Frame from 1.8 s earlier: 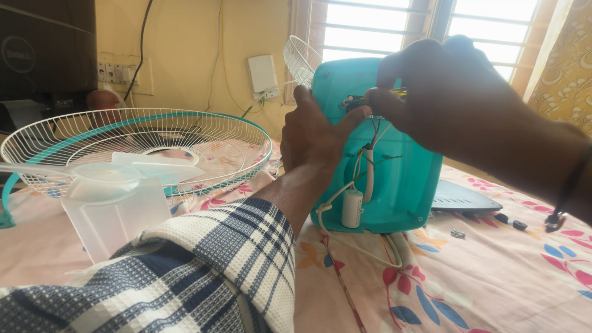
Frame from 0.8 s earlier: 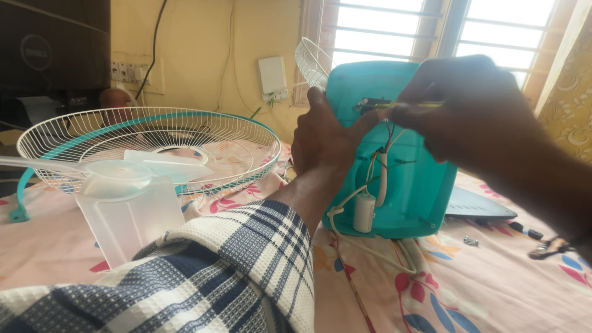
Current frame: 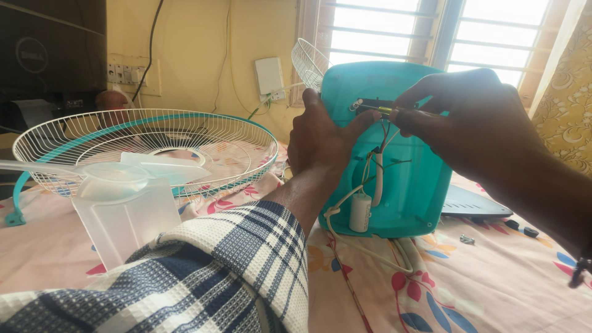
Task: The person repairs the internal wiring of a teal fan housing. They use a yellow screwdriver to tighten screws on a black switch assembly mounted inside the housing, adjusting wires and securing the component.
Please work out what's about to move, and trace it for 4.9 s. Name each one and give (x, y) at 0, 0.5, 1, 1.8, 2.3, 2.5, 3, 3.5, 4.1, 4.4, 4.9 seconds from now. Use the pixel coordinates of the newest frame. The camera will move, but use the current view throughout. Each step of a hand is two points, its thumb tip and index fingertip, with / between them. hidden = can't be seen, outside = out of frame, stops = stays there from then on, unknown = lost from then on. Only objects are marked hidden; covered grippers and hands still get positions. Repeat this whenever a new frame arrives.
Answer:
yellow screwdriver: (389, 111) (392, 107) (383, 107) (389, 114) (376, 112) (373, 113) (385, 115) (402, 107) (398, 110) (378, 110) (381, 114)
right hand: (397, 118)/(401, 113) (388, 116)/(391, 112) (386, 96)/(393, 90) (371, 119)/(381, 103) (379, 117)/(385, 124) (373, 112)/(373, 116) (404, 142)/(380, 135) (397, 113)/(405, 115) (388, 116)/(405, 108) (388, 116)/(396, 120) (395, 109)/(397, 108)

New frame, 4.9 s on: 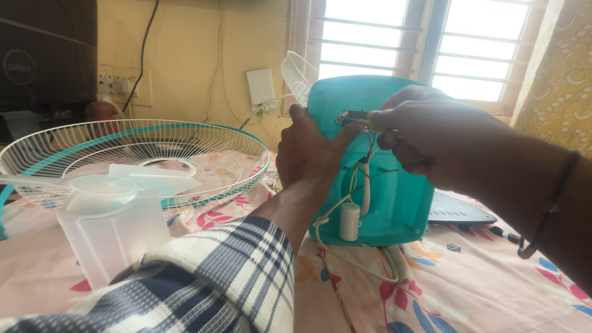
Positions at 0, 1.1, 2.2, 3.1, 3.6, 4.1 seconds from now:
yellow screwdriver: (367, 122) (373, 116) (362, 125) (382, 110) (373, 109) (359, 115)
right hand: (380, 118)/(383, 116) (369, 125)/(376, 126) (366, 121)/(380, 137) (384, 120)/(386, 106) (368, 124)/(368, 107) (360, 111)/(371, 116)

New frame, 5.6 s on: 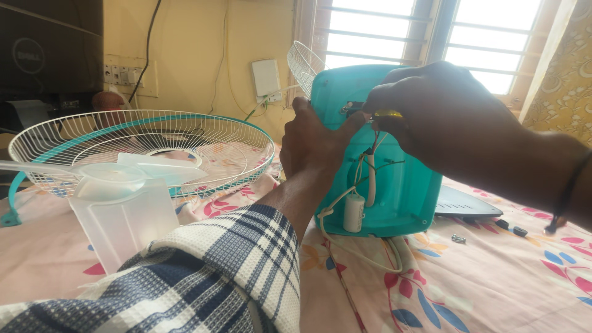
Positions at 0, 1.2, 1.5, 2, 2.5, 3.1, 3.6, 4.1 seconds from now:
yellow screwdriver: (381, 114) (369, 113) (377, 114) (372, 113) (367, 111) (384, 128) (374, 112) (365, 114)
right hand: (370, 123)/(367, 109) (365, 115)/(372, 122) (373, 122)/(371, 104) (367, 140)/(360, 108) (374, 110)/(373, 123) (374, 103)/(367, 115) (371, 118)/(381, 118) (366, 115)/(362, 120)

